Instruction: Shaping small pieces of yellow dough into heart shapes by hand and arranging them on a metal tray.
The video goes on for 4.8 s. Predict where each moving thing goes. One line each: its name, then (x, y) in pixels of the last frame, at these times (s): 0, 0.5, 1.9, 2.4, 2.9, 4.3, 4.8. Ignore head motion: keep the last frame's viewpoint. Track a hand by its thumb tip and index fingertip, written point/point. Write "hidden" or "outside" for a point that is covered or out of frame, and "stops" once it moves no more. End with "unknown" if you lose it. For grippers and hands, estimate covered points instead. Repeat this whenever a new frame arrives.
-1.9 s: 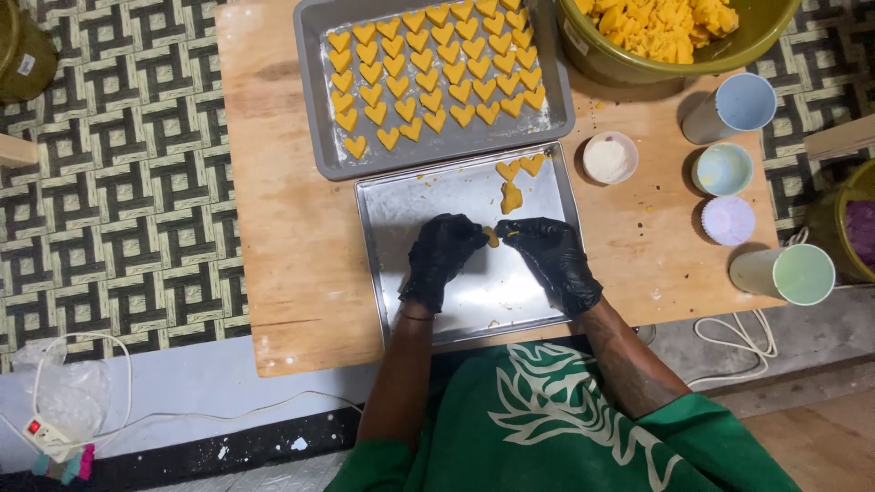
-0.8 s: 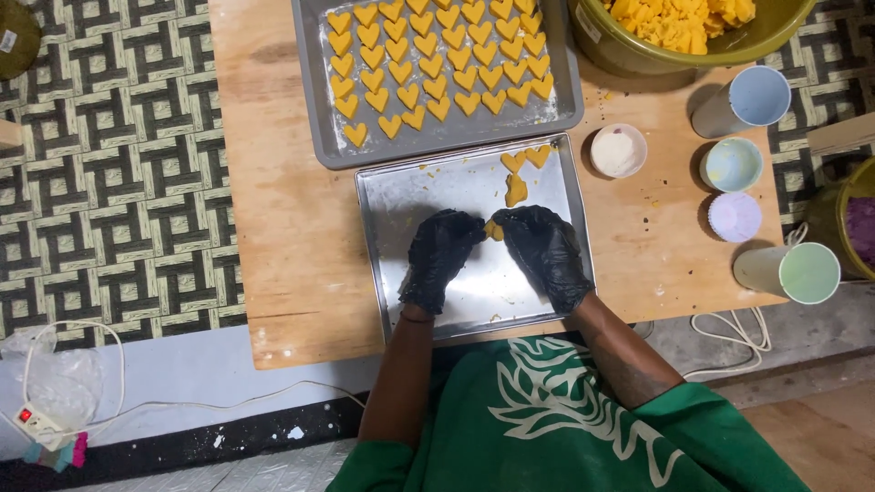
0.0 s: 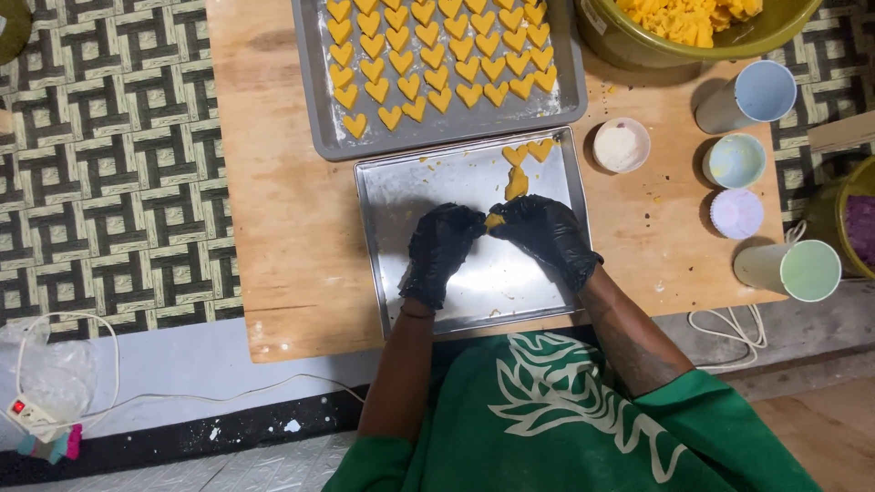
right hand: (488, 226)/(497, 206) (488, 224)/(496, 208) (481, 213)/(498, 211) (467, 230)/(493, 215) (486, 234)/(499, 209) (486, 205)/(500, 206) (470, 211)/(497, 210)

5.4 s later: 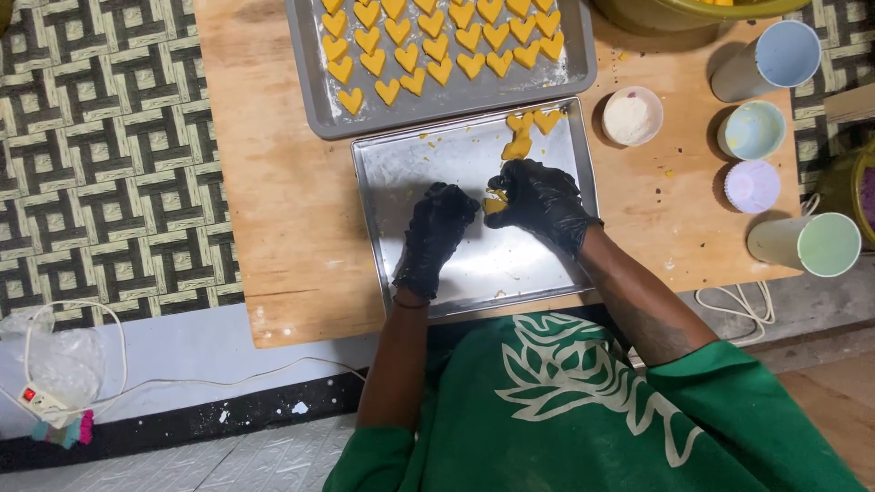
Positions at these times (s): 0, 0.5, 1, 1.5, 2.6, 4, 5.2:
left hand: (480, 202)/(462, 190) (517, 213)/(491, 182) (486, 215)/(477, 199) (475, 216)/(470, 215) (468, 219)/(469, 211) (497, 212)/(482, 195) (523, 209)/(503, 177)
right hand: (485, 222)/(498, 187) (496, 219)/(494, 193) (492, 218)/(505, 192) (473, 249)/(480, 180) (476, 222)/(496, 157) (499, 213)/(505, 190) (513, 202)/(515, 180)

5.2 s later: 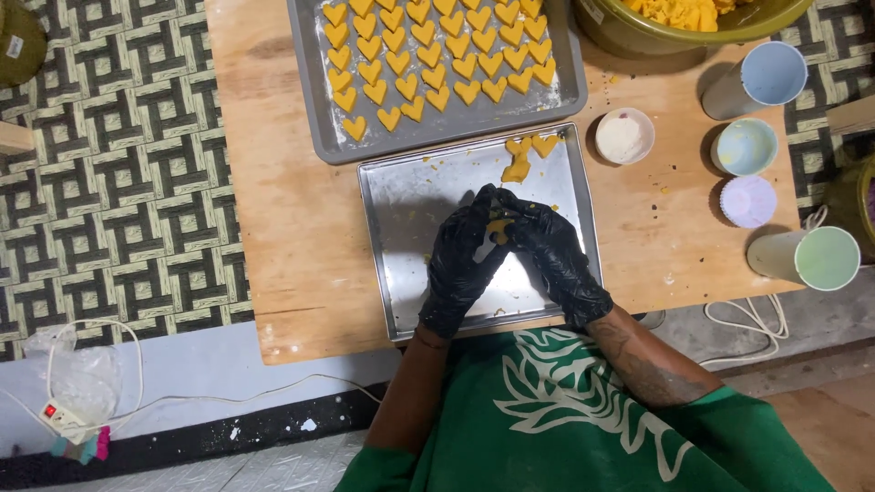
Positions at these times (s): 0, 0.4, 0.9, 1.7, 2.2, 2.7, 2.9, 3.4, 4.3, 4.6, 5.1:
left hand: (516, 228)/(494, 197) (528, 234)/(504, 203) (531, 241)/(511, 208) (530, 236)/(504, 202) (537, 245)/(511, 201) (531, 237)/(493, 198) (527, 240)/(503, 205) (529, 239)/(513, 207) (524, 240)/(514, 210) (516, 235)/(493, 201) (525, 235)/(498, 208)
right hand: (509, 221)/(510, 200) (510, 239)/(510, 210) (510, 240)/(507, 217) (512, 233)/(509, 216) (521, 223)/(518, 210) (514, 227)/(513, 208) (517, 224)/(516, 208) (507, 215)/(510, 211) (504, 211)/(509, 204) stops

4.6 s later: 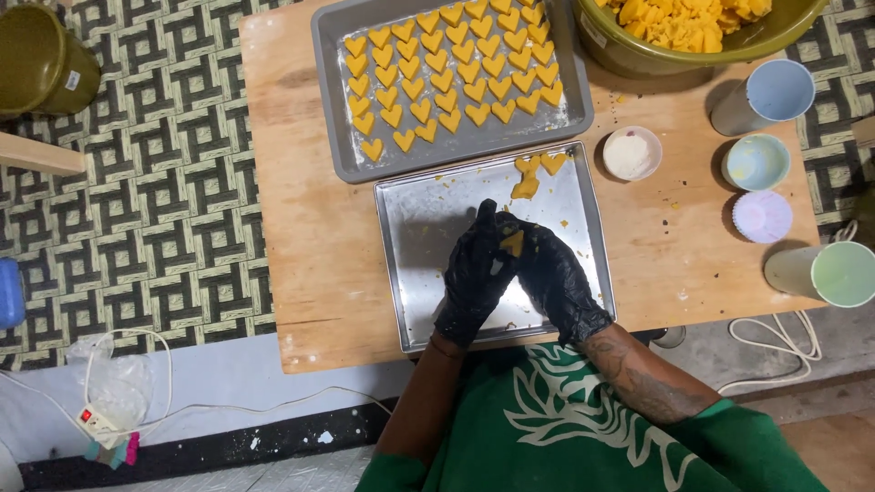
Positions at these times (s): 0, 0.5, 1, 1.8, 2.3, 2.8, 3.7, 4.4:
left hand: (522, 249)/(498, 217) (530, 250)/(502, 224) (530, 256)/(509, 222) (526, 253)/(511, 223) (531, 248)/(510, 218) (539, 258)/(526, 221) (537, 252)/(516, 221) (541, 259)/(524, 222)
right hand: (516, 227)/(522, 222) (517, 224)/(522, 221) (505, 226)/(513, 225) (503, 233)/(512, 230) (518, 230)/(522, 222) (517, 253)/(518, 233) (516, 247)/(518, 235) (512, 231)/(510, 229)

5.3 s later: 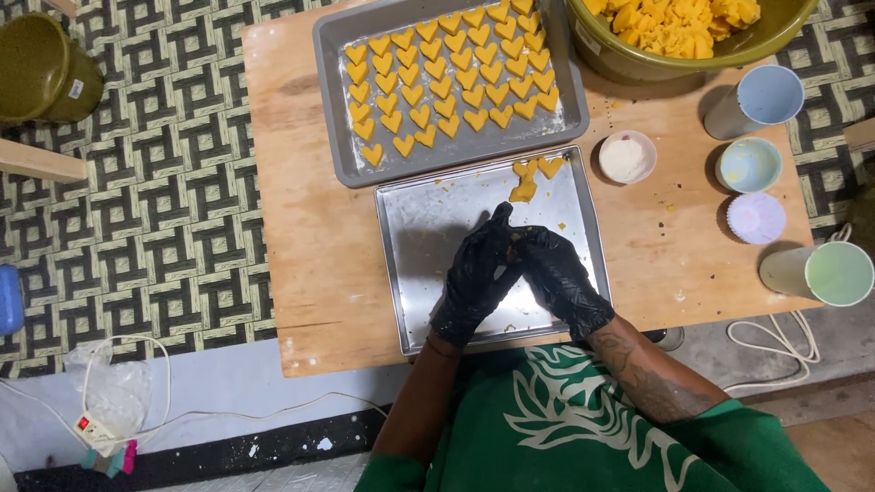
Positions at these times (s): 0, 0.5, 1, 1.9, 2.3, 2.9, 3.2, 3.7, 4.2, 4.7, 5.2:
small yellow dough piece: (513, 251) hidden hidden hidden (518, 241) (529, 229) (547, 216) (539, 217) (560, 193) (415, 212) (409, 218)
small metal heart cutter: hidden hidden hidden hidden (513, 242) (467, 234) (465, 235) (465, 236) (462, 237) hidden hidden
left hand: (537, 255)/(514, 221) (540, 254)/(524, 220) (539, 257)/(518, 218) (534, 258)/(515, 218) (534, 250)/(494, 218) (485, 249)/(453, 208) (480, 252)/(451, 213) (479, 252)/(451, 211) (475, 253)/(457, 222) (514, 291)/(486, 248) (484, 277)/(449, 250)
right hand: (515, 232)/(518, 231) (519, 234)/(521, 230) (521, 242)/(515, 244) (532, 239)/(527, 239) (526, 223)/(516, 225) (521, 223)/(521, 207) (533, 203)/(543, 189) (521, 208)/(534, 197) (552, 197)/(571, 179) (414, 219)/(411, 203) (415, 269)/(420, 237)

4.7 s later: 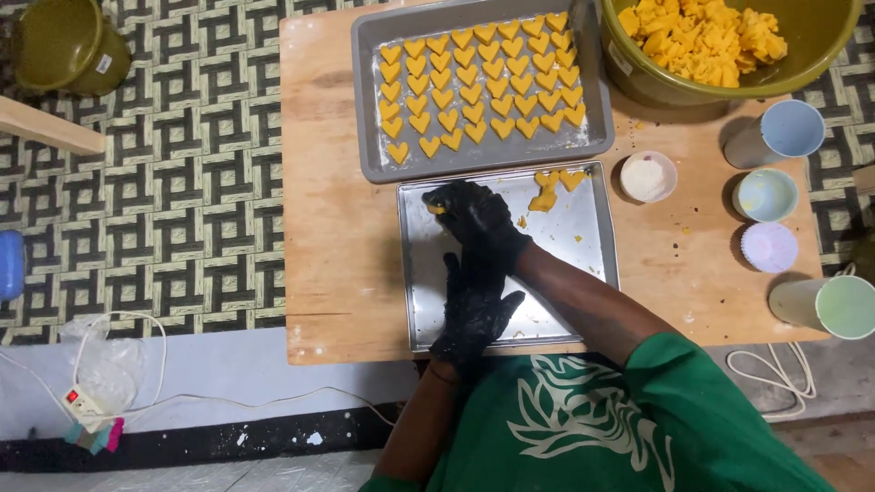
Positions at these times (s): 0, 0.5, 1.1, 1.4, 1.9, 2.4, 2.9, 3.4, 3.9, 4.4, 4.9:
small yellow dough piece: (436, 209) (429, 215) (419, 197) stops
irregular yellow dough scrap: (543, 200) (543, 200) (543, 200) (543, 200) (536, 202) (538, 221) (572, 231) (585, 239) (591, 247) (570, 239) (550, 229)
left hand: (527, 294)/(502, 250) (495, 280)/(463, 251) (456, 251)/(436, 249) (454, 276)/(436, 270) (523, 296)/(496, 233) (520, 293)/(484, 234) (507, 280)/(486, 225) (525, 271)/(505, 207) (514, 269)/(508, 198) (519, 258)/(507, 224) (518, 259)/(499, 219)
right hand: (434, 215)/(433, 200) (430, 266)/(438, 234) (421, 248)/(425, 210) (456, 242)/(458, 214) (532, 212)/(546, 196) (530, 224)/(536, 207) (570, 221)/(569, 205) (586, 188)/(564, 175) (589, 201)/(577, 209) (574, 206)/(559, 201) (567, 199)/(547, 194)

